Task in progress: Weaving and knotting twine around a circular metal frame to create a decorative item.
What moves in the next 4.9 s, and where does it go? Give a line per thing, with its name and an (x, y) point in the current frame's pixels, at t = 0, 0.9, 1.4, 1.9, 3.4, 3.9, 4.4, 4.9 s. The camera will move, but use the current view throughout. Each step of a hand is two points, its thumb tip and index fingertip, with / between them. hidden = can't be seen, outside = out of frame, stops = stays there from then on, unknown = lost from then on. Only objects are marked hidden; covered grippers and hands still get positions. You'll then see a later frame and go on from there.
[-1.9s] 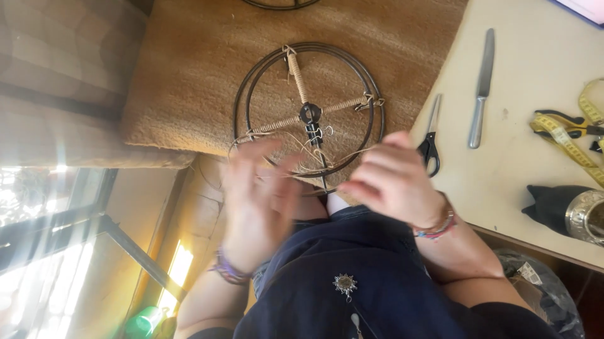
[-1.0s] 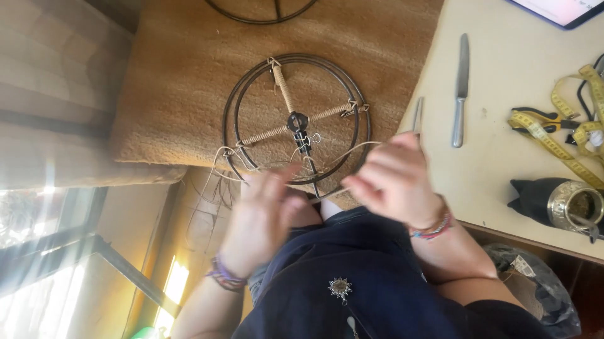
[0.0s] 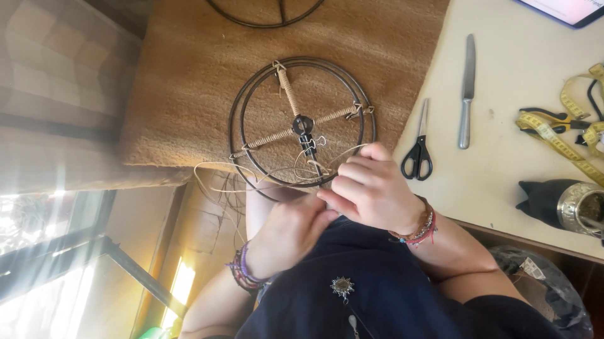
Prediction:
long beige twine strand: (297, 179) (303, 179) (300, 181) (328, 170) (319, 174) (307, 187) (313, 172) (314, 180)
left hand: (337, 212)/(324, 214) (327, 206)/(330, 197) (311, 200)/(306, 200) (321, 171)/(319, 166) (257, 176)/(253, 181) (272, 187)/(284, 162) (330, 200)/(324, 190) (283, 189)/(289, 188)
right hand: (317, 185)/(348, 197) (323, 191)/(348, 192) (324, 196)/(326, 196) (341, 169)/(340, 162) (378, 158)/(399, 173) (346, 175)/(368, 186) (326, 185)/(349, 191) (355, 168)/(378, 180)

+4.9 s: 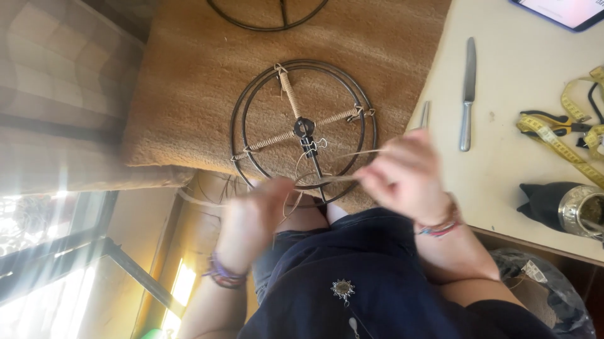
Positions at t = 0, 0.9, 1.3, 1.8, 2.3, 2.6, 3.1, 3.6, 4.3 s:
long beige twine strand: (316, 181) (321, 178) (307, 180) (326, 180) (330, 170) (324, 186) (322, 189) (337, 205) (323, 183)
left hand: (285, 190)/(291, 189) (285, 188)/(284, 188) (234, 180)/(235, 190) (329, 186)/(319, 182) (305, 176)/(303, 174) (324, 197)/(326, 195) (337, 204)/(341, 176) (344, 221)/(344, 202) (282, 198)/(289, 198)
right hand: (356, 169)/(379, 182) (370, 161)/(388, 172) (382, 147)/(398, 159) (332, 178)/(339, 173) (371, 157)/(386, 166) (331, 179)/(354, 181) (340, 187)/(365, 193) (340, 199)/(366, 200) (372, 171)/(383, 183)

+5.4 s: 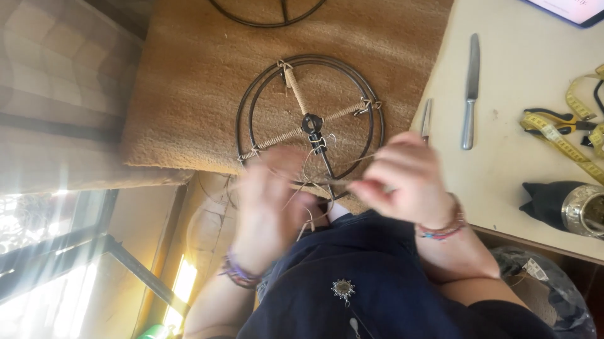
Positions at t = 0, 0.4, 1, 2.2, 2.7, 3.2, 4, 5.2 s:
long beige twine strand: (316, 186) (318, 184) (315, 181) (281, 217) (267, 277) (277, 247) (288, 228) (315, 195)
left hand: (315, 190)/(305, 157) (290, 175)/(296, 158) (288, 191)/(289, 191) (204, 220)/(222, 219) (233, 274)/(254, 277) (219, 226)/(217, 233) (277, 235)/(285, 231) (304, 152)/(300, 153)
right hand: (349, 180)/(375, 190) (359, 176)/(381, 190) (388, 162)/(410, 178) (351, 206)/(346, 204) (330, 203)/(331, 188) (308, 217)/(300, 204) (291, 222)/(288, 221) (316, 137)/(333, 143)

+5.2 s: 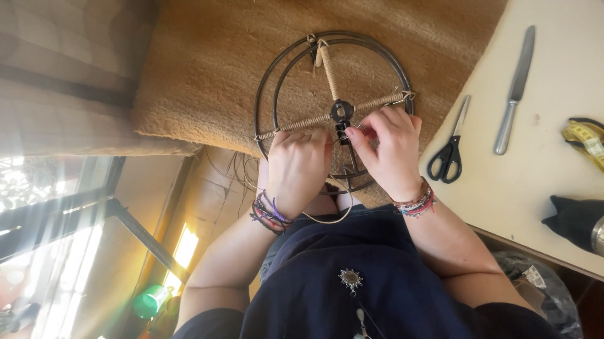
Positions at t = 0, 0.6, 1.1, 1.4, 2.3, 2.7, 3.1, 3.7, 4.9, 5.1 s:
long beige twine strand: (335, 188) (321, 141) (327, 143) (332, 146) (372, 138) (373, 140) (349, 158) (365, 178) (373, 178) (359, 176)
black binder clip: (344, 133) (362, 131) (458, 75) (435, 84) stops
left hand: (328, 141)/(324, 142) (311, 139)/(322, 138) (323, 170)/(328, 145) (331, 168)/(328, 146) (370, 134)/(375, 109) (371, 144)/(360, 148) (332, 171)/(315, 179) (330, 173)/(305, 180) (324, 159)/(292, 166) (324, 161)/(295, 174)
right hand: (346, 128)/(363, 135) (382, 121)/(376, 125) (460, 81)/(474, 79) (409, 120)/(409, 114) (404, 124)/(382, 121) (389, 125)/(394, 124) (390, 127)/(408, 112) (421, 188)/(408, 198) (438, 162)/(434, 154) (392, 159)/(399, 163)

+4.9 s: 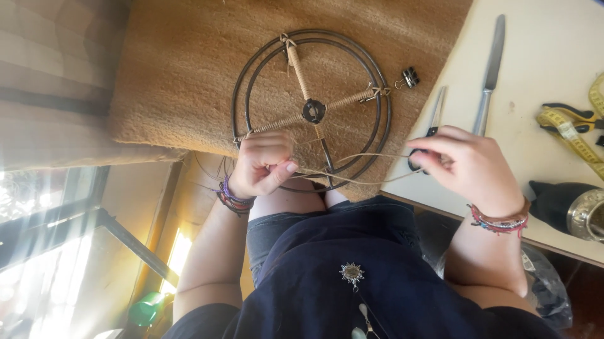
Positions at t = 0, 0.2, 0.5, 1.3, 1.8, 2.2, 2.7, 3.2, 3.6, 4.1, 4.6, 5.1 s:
long beige twine strand: (349, 176) (337, 174) (342, 168) (358, 198) (369, 201) (390, 132) (360, 176) (354, 167) (346, 169) (349, 171) (331, 208) (345, 222)
left hand: (296, 161)/(266, 169) (298, 162)/(271, 177) (297, 163)/(271, 179) (306, 167)/(291, 165) (310, 169)/(318, 154) (342, 114)/(347, 103) (364, 142)/(366, 137) (296, 164)/(293, 174) (311, 166)/(302, 163) (309, 160)/(293, 169) (276, 199)/(304, 198) (331, 167)/(354, 175)
right hand: (414, 156)/(410, 148) (370, 156)/(377, 160) (457, 117)/(446, 138) (321, 145)/(307, 139) (345, 128)/(332, 133) (364, 127)/(359, 126) (364, 130)/(365, 132) (363, 128)/(356, 125) (362, 144)/(342, 153) (320, 144)/(316, 153) (321, 141)/(321, 151) (315, 150)/(322, 152)

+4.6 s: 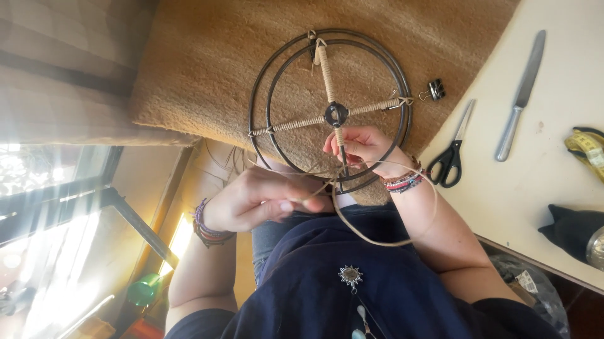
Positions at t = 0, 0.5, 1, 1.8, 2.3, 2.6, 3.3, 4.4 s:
long beige twine strand: (344, 215) (357, 231) (349, 222) (361, 200) (352, 165) (344, 158) (357, 170) (358, 176)
left hand: (294, 203)/(322, 205) (349, 174)/(373, 185) (357, 177)/(358, 140) (377, 143)/(366, 150) (321, 147)/(322, 161) (314, 142)/(315, 160) (343, 165)/(328, 166) (382, 139)/(361, 140)
right hand: (338, 144)/(337, 154) (332, 153)/(338, 155) (342, 144)/(333, 140) (384, 146)/(382, 140) (390, 136)/(379, 154) (380, 136)/(382, 153) (338, 144)/(328, 130) (389, 140)/(380, 131)

